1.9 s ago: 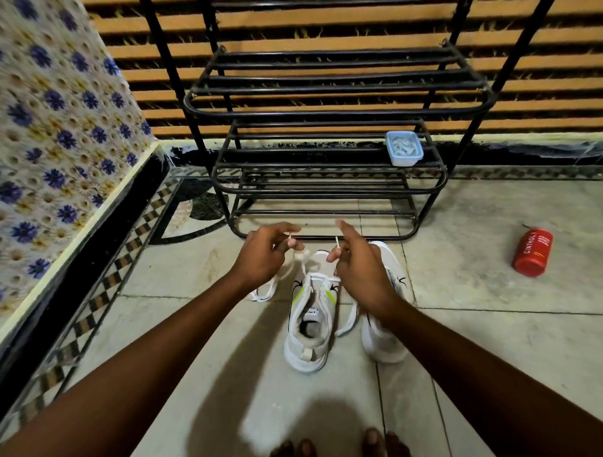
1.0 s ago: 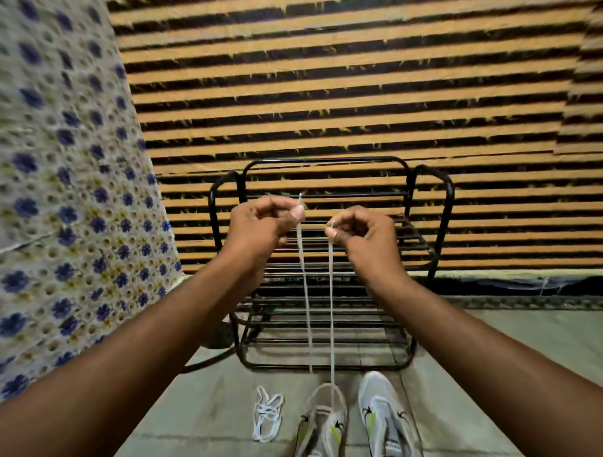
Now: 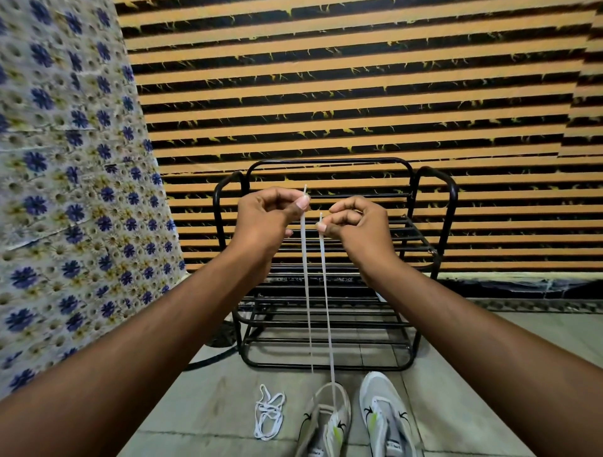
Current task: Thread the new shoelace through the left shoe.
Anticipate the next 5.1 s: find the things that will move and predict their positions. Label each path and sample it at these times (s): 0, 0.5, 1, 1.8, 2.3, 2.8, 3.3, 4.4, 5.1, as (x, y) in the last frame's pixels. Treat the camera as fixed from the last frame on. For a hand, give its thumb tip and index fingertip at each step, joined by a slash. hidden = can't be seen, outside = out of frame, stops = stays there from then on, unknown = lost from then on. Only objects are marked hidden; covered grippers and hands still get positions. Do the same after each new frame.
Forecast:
white shoelace: (329, 325) (324, 323) (326, 324) (319, 402) (322, 416) (323, 413) (324, 412) (327, 398) (324, 309)
white sneaker with neon green patches: (324, 429) (324, 429) (324, 429) (324, 429) (316, 437) (317, 441) (316, 446) (318, 414) (318, 414)
left hand: (303, 199)/(304, 198) (295, 200)/(296, 200) (285, 203)/(290, 203) (295, 367)/(312, 369) (308, 421)/(307, 410) (309, 424)/(307, 408) (310, 424)/(304, 405) (302, 316)/(302, 313) (303, 221)/(304, 217)
right hand: (321, 227)/(331, 213) (318, 228)/(329, 215) (321, 232)/(331, 220) (336, 360)/(326, 363) (337, 414)/(329, 412) (341, 405)/(335, 406) (347, 405)/(339, 405) (340, 319)/(333, 319) (321, 224)/(324, 213)

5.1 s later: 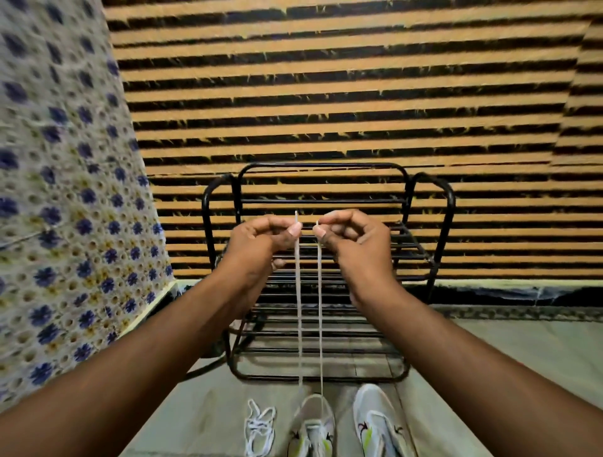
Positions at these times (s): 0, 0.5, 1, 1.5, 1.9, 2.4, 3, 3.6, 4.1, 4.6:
white shoelace: (320, 325) (325, 330) (326, 332) (325, 380) (317, 421) (314, 429) (317, 429) (320, 426) (325, 420) (336, 352)
white sneaker with neon green patches: (312, 433) (312, 433) (312, 433) (312, 433) (312, 433) (311, 449) outside outside (314, 452) (314, 452)
left hand: (299, 229)/(299, 225) (308, 231)/(308, 227) (303, 232)/(306, 229) (298, 308)/(298, 303) (287, 419)/(301, 413) (295, 438)/(299, 435) (301, 441)/(297, 421) (305, 444)/(301, 427) (296, 348)/(296, 335) (307, 254)/(313, 252)
right hand: (317, 232)/(321, 221) (324, 229)/(335, 222) (324, 232)/(336, 224) (332, 309)/(329, 307) (331, 401)/(321, 399) (333, 422)/(325, 424) (338, 420)/(331, 421) (345, 408)/(330, 397) (342, 340)/(332, 347) (339, 247)/(336, 248)

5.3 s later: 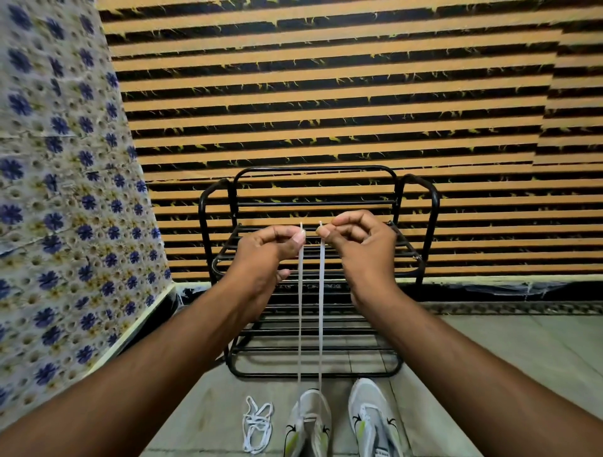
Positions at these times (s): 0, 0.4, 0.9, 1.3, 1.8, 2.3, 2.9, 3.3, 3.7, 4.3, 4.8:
white shoelace: (320, 320) (320, 321) (321, 321) (329, 342) (318, 411) (310, 415) (303, 418) (300, 419) (301, 419) (297, 426) (301, 419)
white sneaker with neon green patches: (308, 430) (308, 430) (308, 430) (308, 430) (308, 430) (308, 430) (302, 437) (300, 438) (302, 438) (302, 443) (303, 446)
left hand: (304, 237)/(305, 232) (306, 235)/(306, 230) (308, 236)/(309, 233) (297, 253)/(302, 249) (291, 377)/(296, 380) (281, 436)/(284, 439) (295, 434)/(296, 428) (289, 440)/(297, 431) (290, 442)/(301, 430) (291, 439)/(300, 432) (292, 427)/(295, 425)
right hand: (321, 231)/(333, 222) (320, 232)/(331, 223) (323, 233)/(335, 224) (331, 249)/(336, 245) (319, 352)/(318, 351) (324, 403)/(318, 402) (313, 422)/(311, 414) (308, 424)/(311, 415) (312, 421)/(309, 411) (307, 419)/(305, 396) (310, 423)/(310, 404)

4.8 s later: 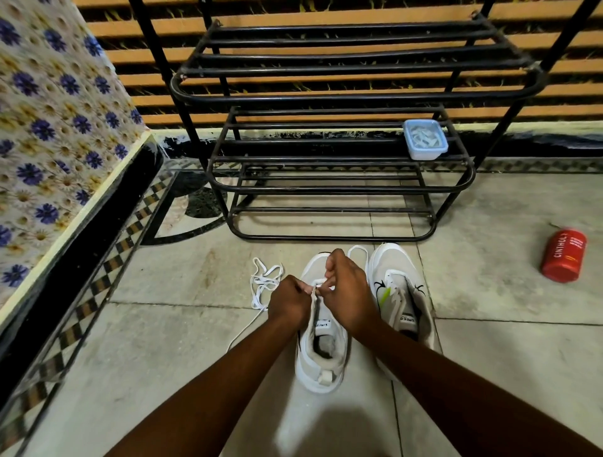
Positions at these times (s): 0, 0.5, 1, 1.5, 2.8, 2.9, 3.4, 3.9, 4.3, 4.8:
white shoelace: (316, 285) (322, 286) (308, 289) (295, 293) (298, 304) (301, 305) (300, 282) (291, 269) (286, 277) (302, 285)
left hand: (305, 291)/(309, 289) (287, 286)/(288, 283) (293, 254)/(291, 267) (284, 242)/(285, 258) (285, 306)/(292, 303) (292, 302)/(293, 302) (298, 280)/(306, 278) (251, 291)/(258, 290) (220, 322)/(224, 327) (279, 295)/(279, 302)
right hand: (327, 290)/(328, 272) (339, 317)/(333, 304) (339, 322)/(335, 311) (339, 323)/(335, 313) (339, 322)/(333, 306) (339, 322)/(333, 306) (319, 293)/(313, 271) (334, 243)/(327, 250) (346, 242)/(340, 248) (339, 288)/(341, 251)

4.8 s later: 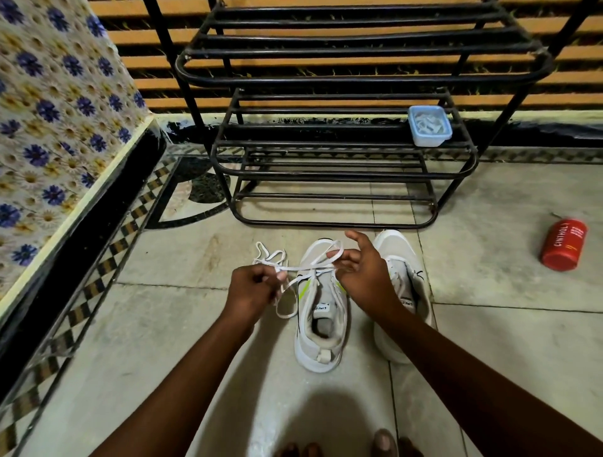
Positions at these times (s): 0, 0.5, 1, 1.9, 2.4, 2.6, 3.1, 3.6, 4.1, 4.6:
white shoelace: (303, 269) (325, 261) (324, 265) (320, 266) (324, 263) (326, 264) (330, 260) (337, 263) (336, 263) (324, 244)
left hand: (282, 278)/(281, 284) (318, 269)/(315, 268) (315, 272)/(316, 267) (323, 275)/(319, 273) (330, 272)/(323, 275) (331, 273)/(321, 277) (331, 272)/(329, 267) (331, 274)/(333, 275) (322, 275)/(332, 275) (338, 281)/(347, 248)
right hand: (340, 271)/(343, 236) (354, 243)/(345, 231) (336, 291)/(342, 289) (336, 291)/(333, 273) (347, 288)/(339, 268) (349, 289)/(342, 270) (346, 290)/(341, 272) (343, 288)/(338, 272) (344, 288)/(335, 274) (343, 283)/(338, 275)

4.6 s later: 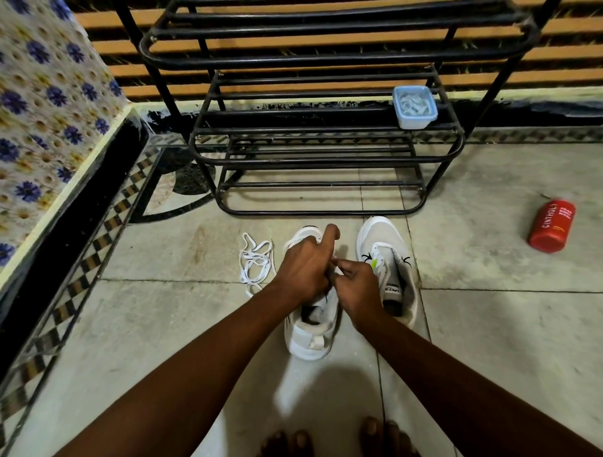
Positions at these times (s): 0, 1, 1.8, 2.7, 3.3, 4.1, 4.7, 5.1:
white shoelace: (309, 233) (317, 251) (326, 251) (321, 252) (316, 254) (323, 258) stops
left hand: (324, 270)/(333, 237) (317, 265)/(317, 266) (318, 262)/(319, 261) (311, 260)/(316, 250) (308, 267)/(310, 245) (318, 279)/(303, 254) (317, 277)/(297, 248) (313, 269)/(298, 252)
right hand: (329, 272)/(325, 264) (330, 278)/(323, 258) (331, 281)/(323, 266) (326, 264)/(328, 260) (331, 262)/(327, 264) (343, 242)/(339, 240) (352, 228)/(350, 231) (344, 238)/(344, 233)

